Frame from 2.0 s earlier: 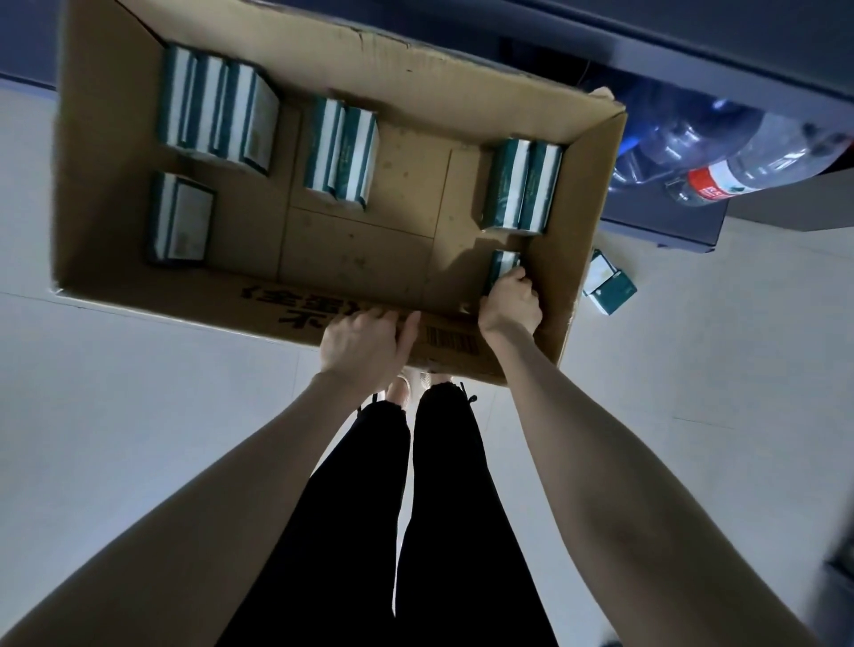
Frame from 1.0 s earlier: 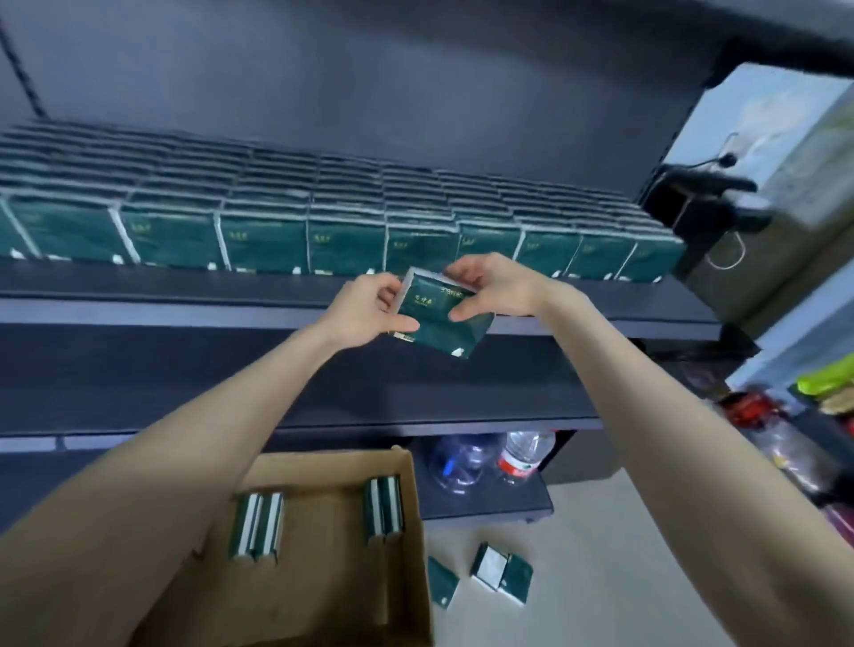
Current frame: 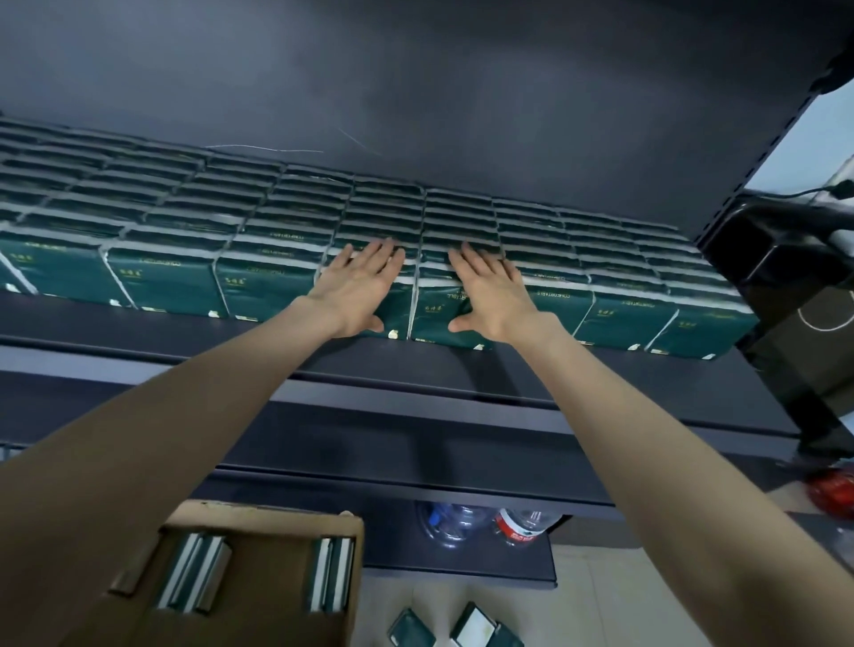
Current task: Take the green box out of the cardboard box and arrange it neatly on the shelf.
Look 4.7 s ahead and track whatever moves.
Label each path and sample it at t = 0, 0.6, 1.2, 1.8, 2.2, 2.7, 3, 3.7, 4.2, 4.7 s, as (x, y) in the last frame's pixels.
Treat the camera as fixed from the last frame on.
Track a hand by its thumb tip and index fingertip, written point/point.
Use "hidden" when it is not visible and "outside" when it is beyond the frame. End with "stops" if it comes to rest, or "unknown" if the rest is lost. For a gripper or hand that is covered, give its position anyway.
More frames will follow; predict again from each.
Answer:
small green box: (319, 575) (319, 575) (319, 575) (319, 575) (317, 567) (263, 571) (263, 526) (548, 341) (538, 324) (536, 326)
left hand: (380, 320)/(397, 240) (369, 312)/(380, 234) (202, 480)/(221, 418) outside outside outside/(191, 634) (220, 553)/(232, 467) (500, 355)/(498, 260) (473, 335)/(486, 252) (473, 334)/(487, 254)
right hand: (450, 323)/(454, 244) (436, 310)/(438, 239) (282, 480)/(302, 435) (274, 613)/(308, 583) (290, 604)/(324, 582) (270, 598)/(279, 580) (290, 545)/(288, 518) (570, 354)/(573, 305) (553, 329)/(561, 284) (533, 333)/(537, 261)

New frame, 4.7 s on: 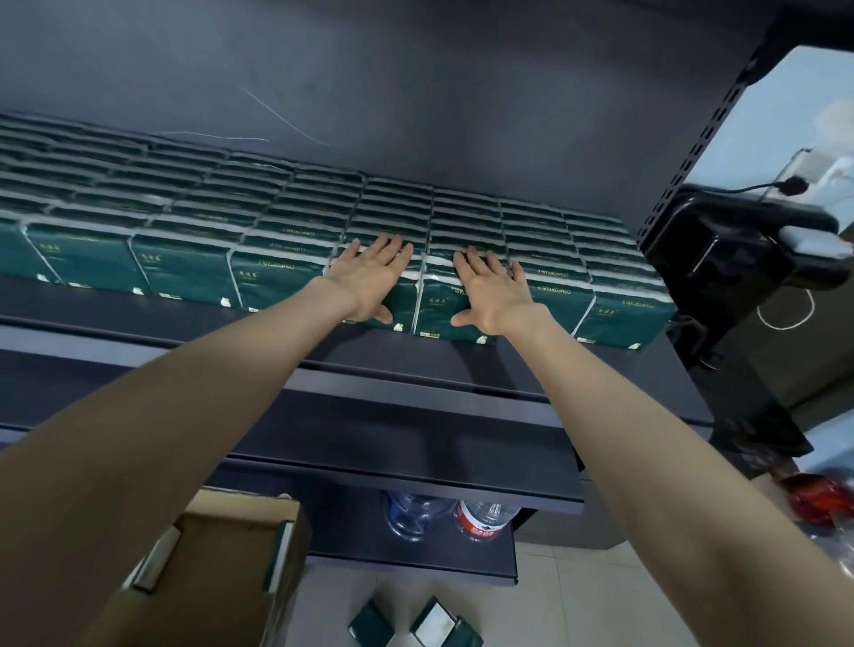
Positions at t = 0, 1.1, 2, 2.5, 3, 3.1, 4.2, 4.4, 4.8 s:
small green box: (150, 547) (150, 547) (150, 547) (130, 546) (179, 459) (222, 436) (540, 320) stops
left hand: (391, 315)/(406, 237) outside/(25, 397) (62, 584)/(82, 528) (63, 569)/(88, 509) (119, 474)/(160, 413) (171, 453)/(197, 400) (462, 325)/(488, 256) stops
right hand: (452, 315)/(459, 245) (77, 472)/(112, 418) (104, 563)/(138, 552) (122, 560)/(139, 546) (185, 469)/(204, 439) (217, 452)/(241, 412) (547, 325)/(563, 279) (539, 331)/(545, 255) (539, 330)/(539, 257)

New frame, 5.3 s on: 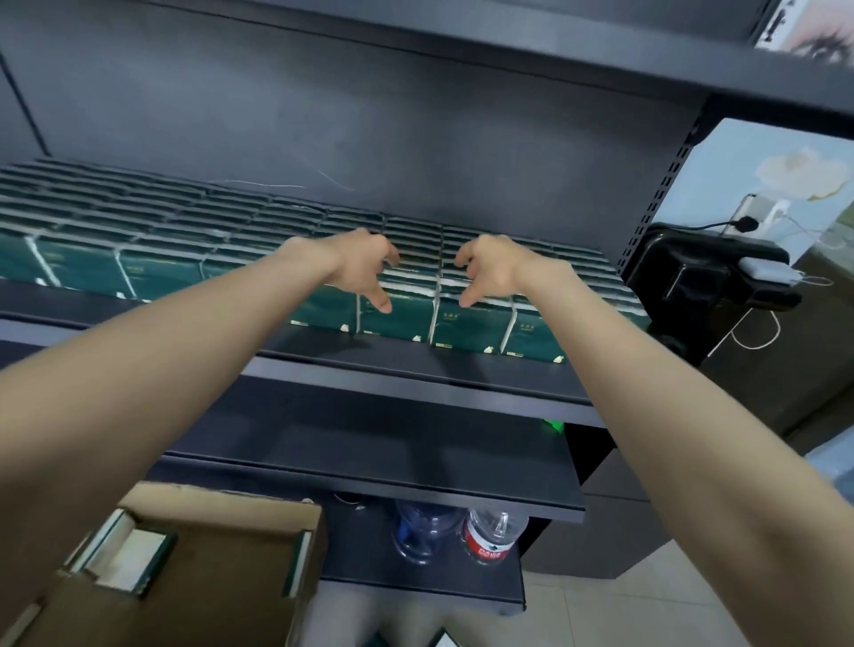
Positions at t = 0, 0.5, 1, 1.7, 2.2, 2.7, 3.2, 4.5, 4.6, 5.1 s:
small green box: (136, 560) (136, 560) (136, 560) (136, 560) (126, 562) (143, 477) (379, 424) (612, 347) (609, 345) (605, 344)
left hand: (392, 309)/(396, 257) (102, 397)/(143, 342) (32, 523)/(73, 473) (65, 589)/(87, 530) (61, 593)/(91, 531) (122, 494)/(138, 460) (365, 428)/(355, 404) (553, 351)/(565, 279) (548, 350)/(561, 280) (544, 347)/(558, 283)
right hand: (460, 304)/(457, 259) (197, 386)/(220, 341) (108, 516)/(138, 478) (114, 565)/(154, 549) (116, 567)/(143, 562) (157, 447)/(177, 460) (400, 438)/(414, 393) (622, 350)/(628, 319) (616, 348)/(624, 317) (604, 347)/(596, 291)

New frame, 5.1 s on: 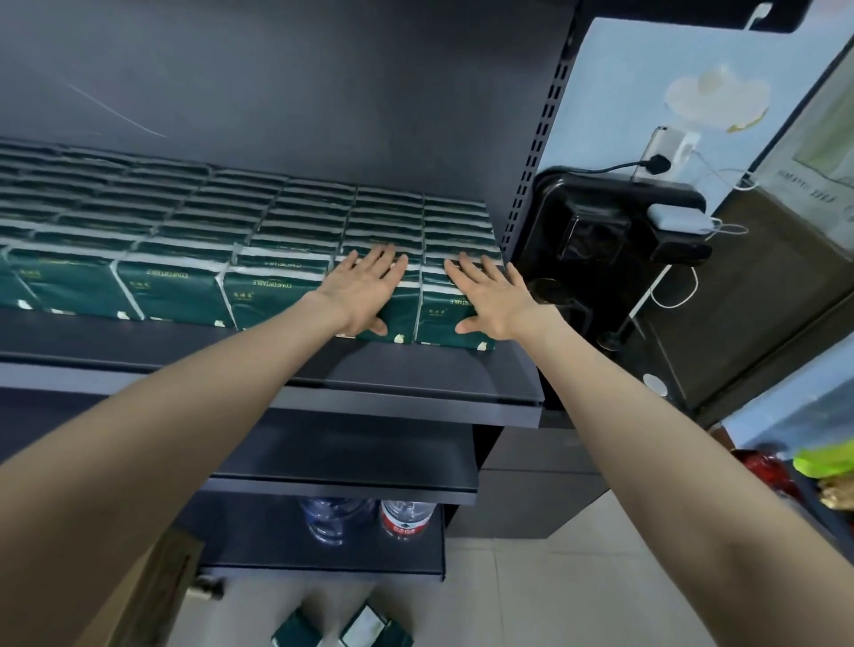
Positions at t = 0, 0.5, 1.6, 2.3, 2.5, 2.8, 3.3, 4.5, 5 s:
left hand: (385, 326)/(400, 246) (373, 306)/(385, 220) outside outside outside outside outside outside outside
right hand: (456, 323)/(449, 255) (447, 311)/(442, 241) outside outside outside outside outside outside outside

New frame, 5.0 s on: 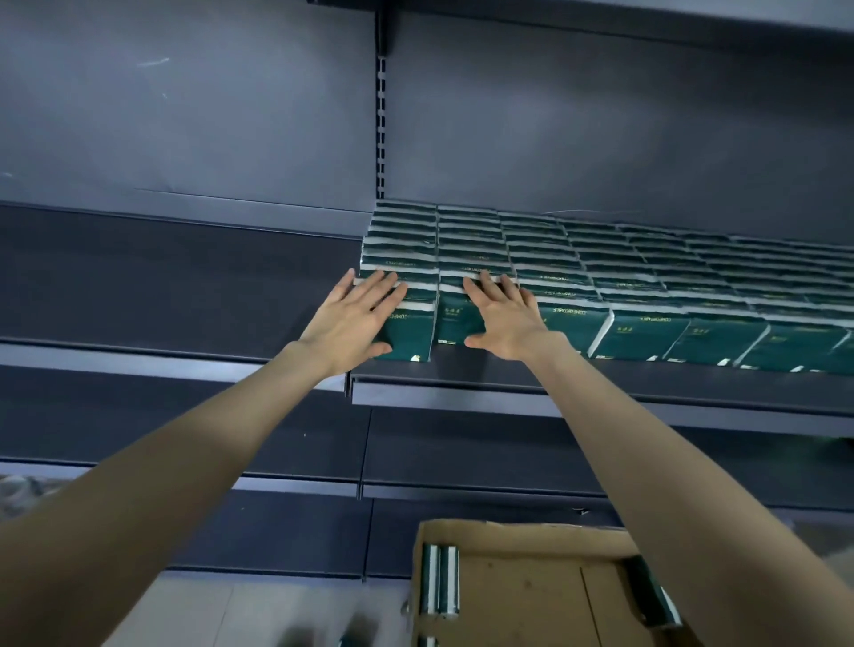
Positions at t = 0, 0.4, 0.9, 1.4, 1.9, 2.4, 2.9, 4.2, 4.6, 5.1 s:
small green box: (450, 579) (450, 579) (450, 579) (450, 579) (450, 579) (450, 579) (458, 579) (474, 338) (469, 336) (466, 334)
left hand: (392, 339)/(400, 274) (393, 340)/(406, 274) (453, 353)/(454, 290) (480, 552)/(465, 474) (438, 614)/(409, 587) (419, 607)/(417, 616) (423, 604)/(413, 613) (417, 360)/(417, 270) (407, 346)/(426, 267) (406, 343)/(427, 269)
right hand: (467, 334)/(467, 271) (469, 336)/(467, 272) (522, 347)/(511, 293) (550, 535)/(526, 479) (472, 606)/(474, 574) (438, 602)/(453, 604) (462, 606)/(466, 602) (485, 337)/(486, 304) (474, 344)/(480, 279) (470, 342)/(465, 272)

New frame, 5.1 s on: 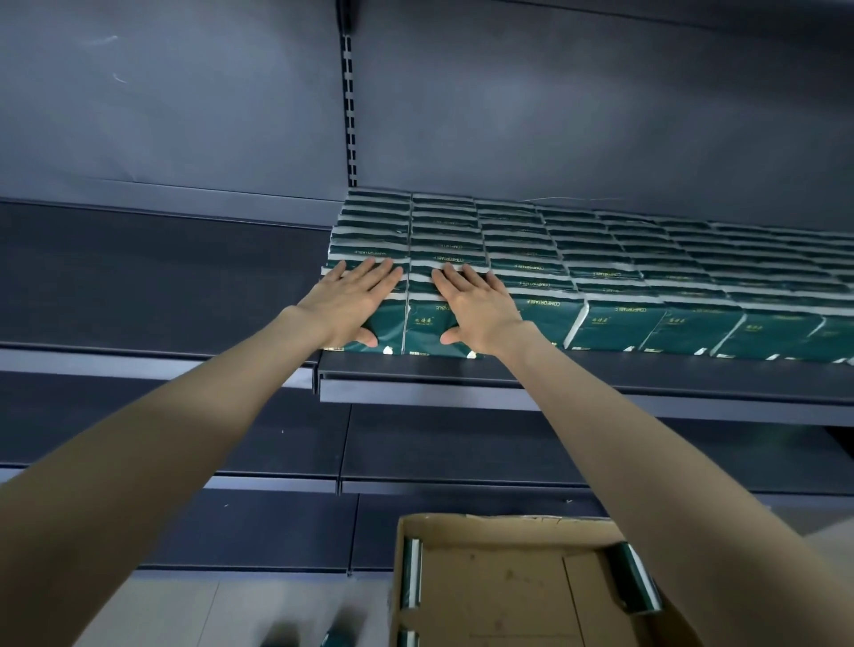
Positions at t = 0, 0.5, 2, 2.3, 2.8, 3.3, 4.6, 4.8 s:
small green box: (407, 639) (407, 639) outside outside (499, 597) (617, 426) (530, 334) (546, 340)
left hand: (376, 337)/(397, 259) (425, 356)/(417, 290) outside outside (482, 626)/(458, 552) (585, 451)/(555, 389) (465, 345)/(482, 267) (467, 343)/(482, 268)
right hand: (442, 335)/(436, 262) (489, 353)/(479, 297) outside outside (523, 584)/(503, 572) (624, 436)/(636, 415) (532, 343)/(525, 275) (557, 338)/(542, 284)

